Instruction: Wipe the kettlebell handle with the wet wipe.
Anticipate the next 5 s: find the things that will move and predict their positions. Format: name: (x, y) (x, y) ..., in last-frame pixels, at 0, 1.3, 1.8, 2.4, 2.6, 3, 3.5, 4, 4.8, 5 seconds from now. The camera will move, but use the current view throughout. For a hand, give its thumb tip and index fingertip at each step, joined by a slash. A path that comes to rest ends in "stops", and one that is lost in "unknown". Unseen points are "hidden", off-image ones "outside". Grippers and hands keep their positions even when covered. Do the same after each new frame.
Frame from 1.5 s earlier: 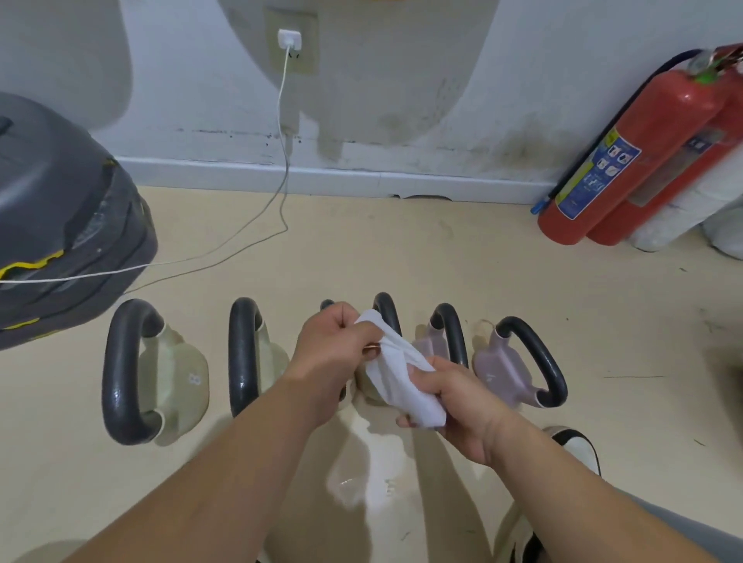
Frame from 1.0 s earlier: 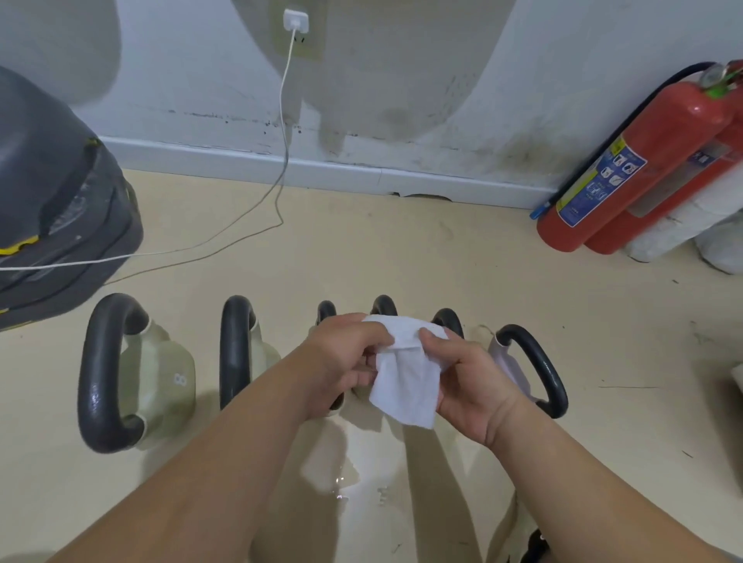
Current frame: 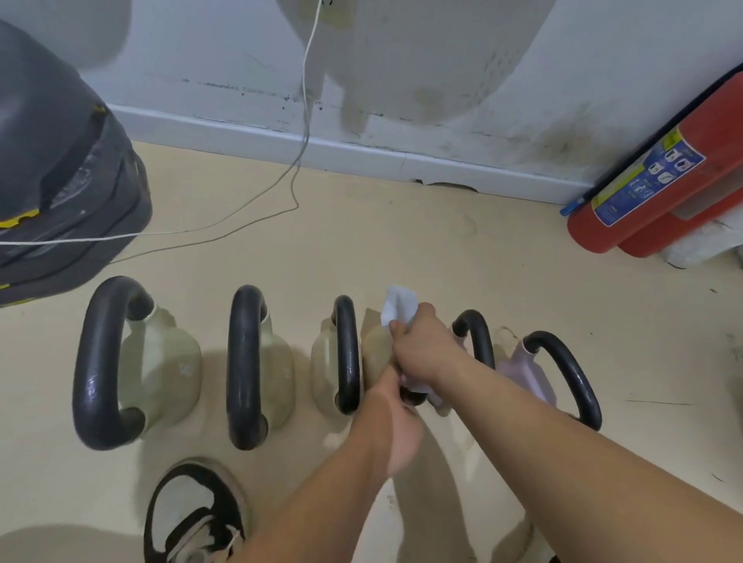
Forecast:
white wet wipe: (399, 309) (390, 293) (423, 381) (386, 299) (373, 302) (367, 282) (400, 327) (402, 327) (406, 327) (373, 294)
left hand: (420, 365)/(436, 376) (387, 439)/(383, 361) (400, 423)/(384, 359) (384, 434)/(385, 358) (384, 428)/(380, 358) (384, 433)/(383, 357) (399, 422)/(384, 358) (389, 423)/(377, 354) (389, 428)/(380, 356) (386, 435)/(380, 354)
right hand: (399, 321)/(411, 322) (391, 302)/(403, 304) (406, 394)/(422, 383) (393, 305)/(403, 301) (381, 303)/(387, 303) (366, 277)/(387, 298) (391, 349)/(413, 298) (389, 303)/(389, 311) (402, 352)/(414, 322) (394, 305)/(392, 301)

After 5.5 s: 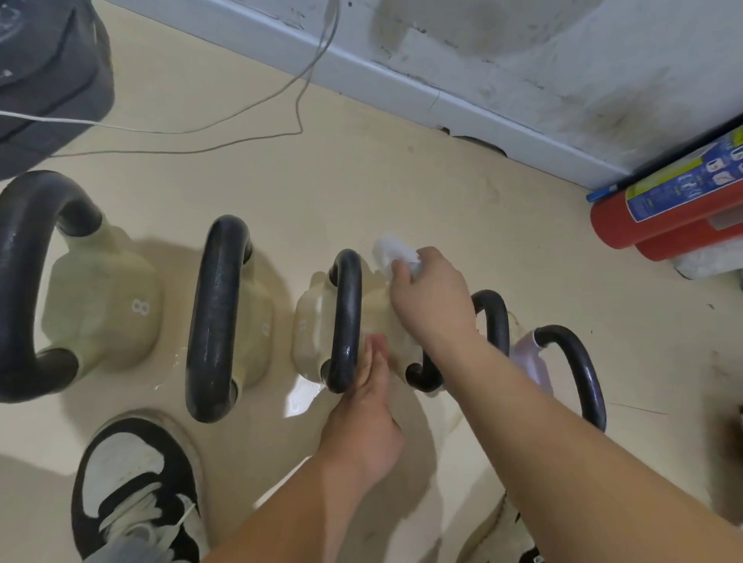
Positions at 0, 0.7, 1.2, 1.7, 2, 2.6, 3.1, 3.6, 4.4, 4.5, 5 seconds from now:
white wet wipe: (396, 254) (428, 356) (426, 410) (448, 419) (484, 344) (465, 325) (443, 311) (408, 252) (447, 295) (445, 304) (424, 283)
left hand: (374, 417)/(378, 327) (389, 402)/(385, 330) (391, 408)/(396, 413) (465, 329)/(458, 335) (503, 275)/(490, 299) (443, 234)/(429, 249) (422, 247)/(393, 235) (439, 296)/(433, 253) (432, 278)/(453, 281) (439, 266)/(459, 272) (428, 303)/(430, 275)
right hand: (407, 266)/(411, 276) (404, 366)/(413, 353) (411, 426)/(404, 448) (468, 418)/(427, 424) (528, 326)/(483, 348) (485, 291)/(438, 319) (459, 275)/(462, 271) (453, 264)/(412, 269) (443, 221)/(407, 272) (447, 215)/(412, 268) (462, 285)/(425, 298)

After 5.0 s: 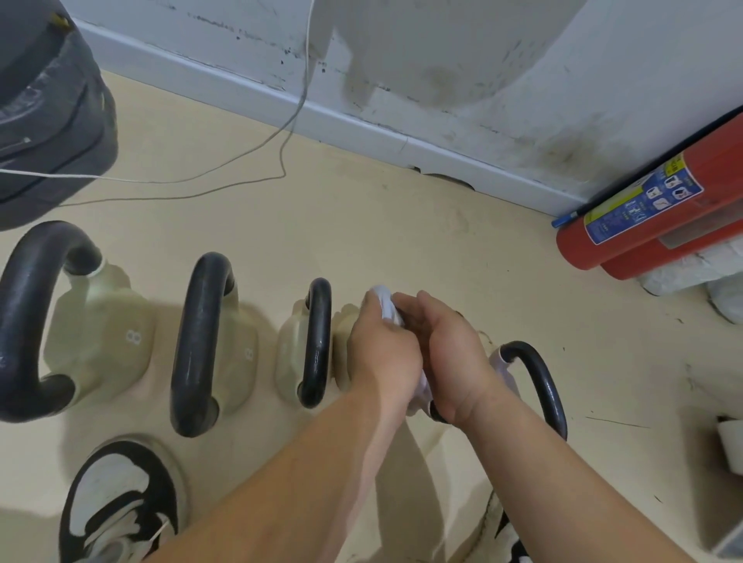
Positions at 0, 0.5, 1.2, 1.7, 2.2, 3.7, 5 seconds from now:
white wet wipe: (387, 305) (396, 354) (398, 375) (399, 384) (384, 409) (366, 304) (377, 331)
left hand: (389, 322)/(392, 298) (398, 386)/(406, 347) (387, 395)/(392, 357) (383, 408)/(390, 388) (407, 438)/(402, 447) (379, 300)/(386, 300) (379, 353)/(405, 361)
right hand: (417, 306)/(388, 318) (424, 362)/(396, 368) (413, 408)/(392, 387) (400, 418)/(380, 387) (381, 440)/(365, 439) (417, 307)/(407, 316) (415, 341)/(399, 351)

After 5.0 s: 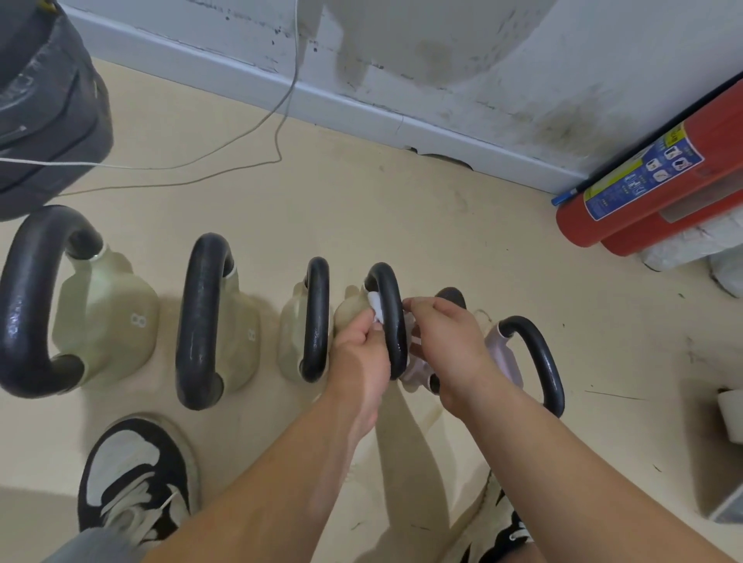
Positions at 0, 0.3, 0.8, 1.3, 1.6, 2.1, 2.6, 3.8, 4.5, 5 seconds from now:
white wet wipe: (375, 306) (382, 352) (378, 367) (369, 382) (383, 381) (388, 411) (392, 409) (394, 377) (393, 411) (395, 376)
left hand: (378, 329)/(403, 335) (367, 372)/(385, 373) (366, 395)/(377, 375) (349, 391)/(354, 380) (370, 379)/(389, 374) (391, 425)/(388, 434) (362, 393)/(363, 392) (375, 376)/(391, 354) (384, 411)/(399, 408) (387, 368)/(388, 374)
right hand: (412, 315)/(397, 325) (407, 331)/(404, 346) (415, 357)/(390, 363) (413, 366)/(395, 372) (418, 367)/(398, 369) (397, 418)/(385, 420) (406, 394)/(421, 411) (401, 402)/(392, 356) (398, 411)/(401, 390) (418, 396)/(413, 391)

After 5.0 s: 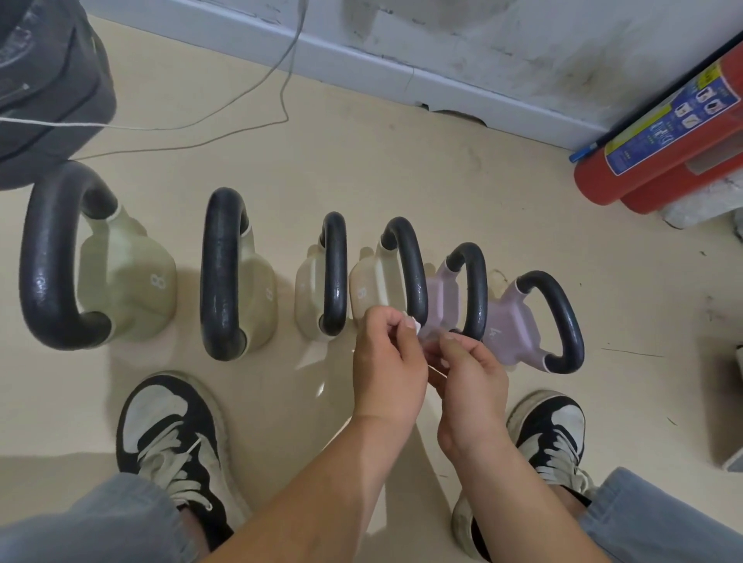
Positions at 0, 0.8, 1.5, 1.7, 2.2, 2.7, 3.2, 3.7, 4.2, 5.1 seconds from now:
white wet wipe: (414, 329) (414, 372) (429, 349) (433, 353) (426, 392) (426, 304) (417, 303) (413, 324) (405, 334) (403, 342)
left hand: (407, 320)/(409, 326) (392, 331)/(399, 337) (393, 344)/(398, 345) (409, 339)/(410, 334) (421, 351)/(428, 351) (408, 291)/(407, 288) (391, 300)/(403, 313) (407, 320)/(409, 333) (397, 332)/(399, 329) (393, 336)/(399, 320)
right hand: (438, 348)/(433, 343) (413, 360)/(409, 357) (473, 331)/(462, 332) (470, 332)/(462, 324) (429, 330)/(429, 355) (450, 313)/(453, 329) (430, 313)/(411, 301) (420, 344)/(416, 312) (404, 355)/(391, 325) (421, 360)/(404, 347)

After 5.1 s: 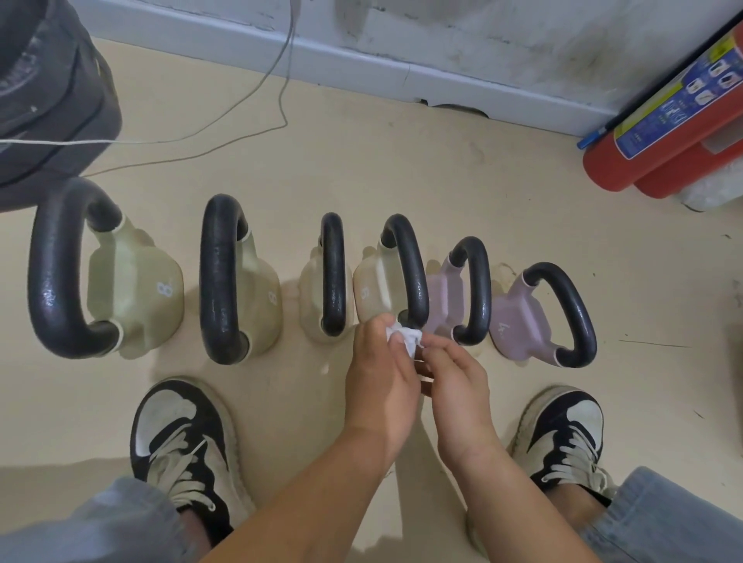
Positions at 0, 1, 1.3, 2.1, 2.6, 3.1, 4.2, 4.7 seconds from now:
white wet wipe: (405, 340) (350, 410) (324, 330) (330, 256) (315, 230) (318, 263) (314, 248) (306, 284)
left hand: (394, 334)/(400, 318) (335, 391)/(318, 390) (272, 318)/(274, 310) (317, 222)/(300, 211) unknown
right hand: (424, 357)/(406, 345) (357, 380)/(354, 374) (331, 275)/(316, 280) (347, 200)/(359, 170) (317, 250)/(323, 231) (323, 227)/(321, 229) (318, 231)/(319, 232) (312, 275)/(325, 255)

